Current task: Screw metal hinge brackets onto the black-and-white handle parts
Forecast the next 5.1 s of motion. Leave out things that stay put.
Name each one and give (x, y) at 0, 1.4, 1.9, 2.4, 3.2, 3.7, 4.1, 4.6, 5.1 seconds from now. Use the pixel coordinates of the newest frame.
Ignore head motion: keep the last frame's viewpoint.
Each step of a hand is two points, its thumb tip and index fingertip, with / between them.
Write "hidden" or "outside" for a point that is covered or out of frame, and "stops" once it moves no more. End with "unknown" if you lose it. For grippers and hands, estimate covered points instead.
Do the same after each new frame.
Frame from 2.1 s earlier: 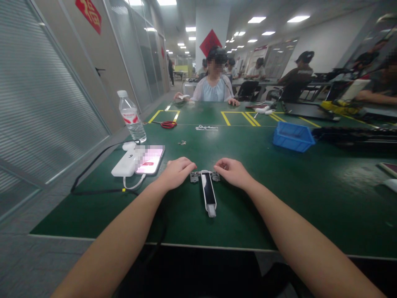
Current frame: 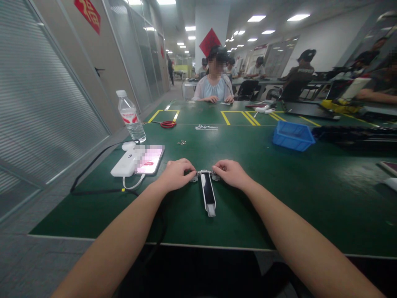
black-and-white handle part: (208, 193) (208, 193) (207, 188) (207, 178) (206, 181) (206, 180) (206, 181) stops
metal hinge bracket: (194, 178) (195, 178) (195, 172) (195, 161) (192, 161) (192, 161) (192, 161) (191, 163) (191, 165)
metal hinge bracket: (215, 176) (215, 177) (215, 171) (217, 162) (218, 161) (218, 160) (218, 161) (217, 161) (216, 164)
left hand: (196, 173)/(195, 175) (196, 174)/(196, 175) (195, 170)/(196, 170) (195, 160)/(197, 157) (194, 162)/(197, 156) (195, 162)/(196, 156) (196, 162)/(196, 158) (196, 164)/(196, 159) (196, 166)/(196, 162)
right hand: (214, 167)/(214, 172) (213, 173)/(212, 173) (214, 168)/(213, 170) (215, 159)/(215, 158) (213, 162)/(213, 157) (214, 161)/(214, 157) (213, 161)/(214, 157) (212, 165)/(212, 158) (212, 164)/(212, 161)

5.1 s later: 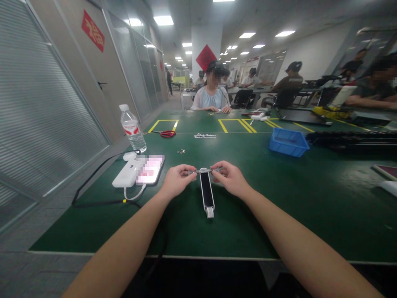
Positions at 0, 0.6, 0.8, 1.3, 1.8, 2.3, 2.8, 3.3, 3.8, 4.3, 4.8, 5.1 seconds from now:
black-and-white handle part: (207, 192) (207, 196) (207, 195) (207, 195) (207, 195) (207, 195) (207, 195) (209, 194) (228, 165) (221, 168) (269, 153) (342, 176)
metal hinge bracket: (192, 174) (193, 181) (192, 180) (192, 180) (192, 180) (193, 180) (192, 179) (191, 182) (209, 160) (201, 164) (248, 145) (314, 163)
metal hinge bracket: (216, 172) (214, 178) (214, 177) (214, 177) (214, 177) (213, 178) (214, 176) (220, 163) (227, 150) (220, 149) (267, 140) (342, 162)
left hand: (197, 175)/(196, 171) (195, 181)/(195, 179) (195, 183)/(195, 177) (195, 184)/(197, 175) (197, 183)/(199, 177) (197, 178)/(198, 178) (196, 179)/(197, 177) (186, 174)/(193, 171) (188, 174)/(193, 170) (190, 176)/(194, 172) (191, 179)/(195, 178) (191, 179)/(195, 178)
right hand: (212, 172)/(212, 170) (212, 177)/(211, 177) (214, 177)/(210, 174) (214, 179)/(207, 172) (212, 178)/(207, 175) (211, 175)/(208, 176) (212, 176)/(209, 173) (204, 192)/(205, 177) (225, 171)/(230, 160) (220, 173)/(226, 167) (265, 159)/(278, 150) (335, 175)/(358, 169)

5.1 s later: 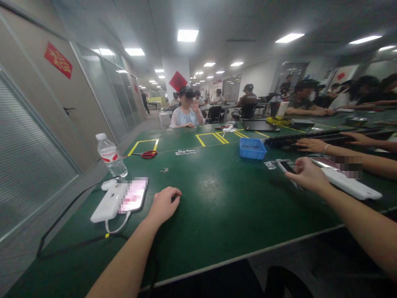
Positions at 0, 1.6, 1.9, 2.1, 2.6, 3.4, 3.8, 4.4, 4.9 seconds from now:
black-and-white handle part: (289, 172) hidden (316, 182) (316, 182) (314, 181) hidden hidden hidden (314, 179)
metal hinge bracket: (270, 165) hidden (291, 178) stops

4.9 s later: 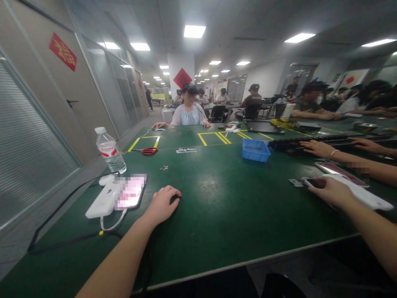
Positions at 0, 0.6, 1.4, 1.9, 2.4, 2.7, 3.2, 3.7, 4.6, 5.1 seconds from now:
black-and-white handle part: (320, 185) (315, 180) (310, 185) (319, 182) (318, 184) (315, 181) (317, 180) (241, 201) (199, 210) (199, 209)
metal hinge bracket: (295, 183) (292, 178) (288, 181) (288, 181) (288, 181) (288, 181) (288, 181) (288, 181) (288, 181) (280, 178)
metal hinge bracket: hidden (308, 168) hidden hidden (298, 179) stops
left hand: (178, 199)/(181, 198) (178, 199)/(181, 198) (179, 199)/(182, 197) (178, 199)/(182, 197) (179, 199)/(182, 197) (179, 199)/(182, 197) (179, 199)/(182, 197) (178, 199)/(181, 197) (199, 218)/(203, 198) (199, 218)/(203, 197)
right hand: (308, 185)/(312, 182) (306, 180)/(310, 172) (299, 174)/(303, 176) (310, 170)/(307, 178) (307, 175)/(315, 177) (308, 182)/(307, 173) (306, 180)/(309, 172) (231, 189)/(235, 187) (303, 175)/(308, 172) (281, 168)/(280, 169)

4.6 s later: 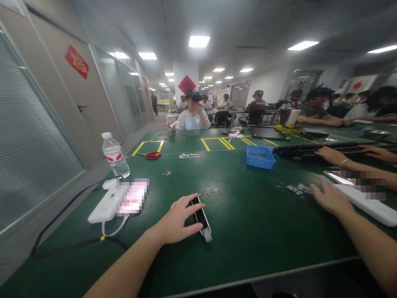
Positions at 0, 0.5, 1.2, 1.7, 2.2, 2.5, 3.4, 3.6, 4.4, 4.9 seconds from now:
metal hinge bracket: (294, 190) (286, 187) (238, 190) (198, 192) (198, 192) (198, 192) (193, 197) (192, 196) (174, 188) (174, 188)
metal hinge bracket: (305, 189) (305, 189) (305, 189) (305, 189) (305, 189) (196, 187) hidden hidden (163, 192) hidden
left hand: (201, 227)/(206, 206) (201, 227)/(205, 205) (201, 233)/(206, 210) (204, 237)/(207, 209) (188, 192)/(191, 181) (196, 193)/(199, 184) (190, 195)/(193, 193) (188, 193)/(192, 192) (166, 192)/(169, 183) (175, 199)/(176, 187)
right hand: (310, 184)/(316, 181) (287, 176)/(286, 177) (196, 179)/(192, 180) (208, 171)/(205, 171) (197, 200)/(204, 195) (197, 209)/(205, 200) (198, 208)/(204, 201) (198, 208)/(203, 202) stops

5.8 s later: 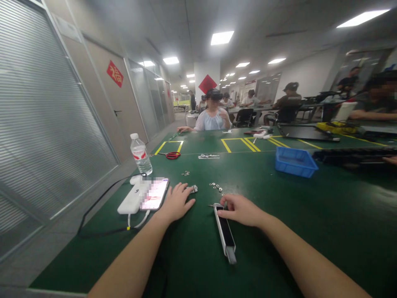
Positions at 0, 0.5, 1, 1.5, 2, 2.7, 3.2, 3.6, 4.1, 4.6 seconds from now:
left hand: (194, 200)/(194, 190) (210, 214)/(217, 203) (211, 214)/(218, 205) (212, 215)/(218, 205) (211, 215)/(217, 204) (210, 214)/(217, 200) (210, 214)/(211, 192) (208, 213)/(204, 189) (207, 214)/(204, 189) (208, 214)/(208, 191)
right hand: (218, 213)/(222, 209) (233, 193)/(226, 187) (224, 194)/(218, 188) (226, 194)/(221, 190) (228, 189)/(220, 185) (221, 193)/(214, 188) (227, 191)/(218, 190) (229, 190)/(221, 190) (231, 187)/(221, 187) (231, 187)/(220, 187)

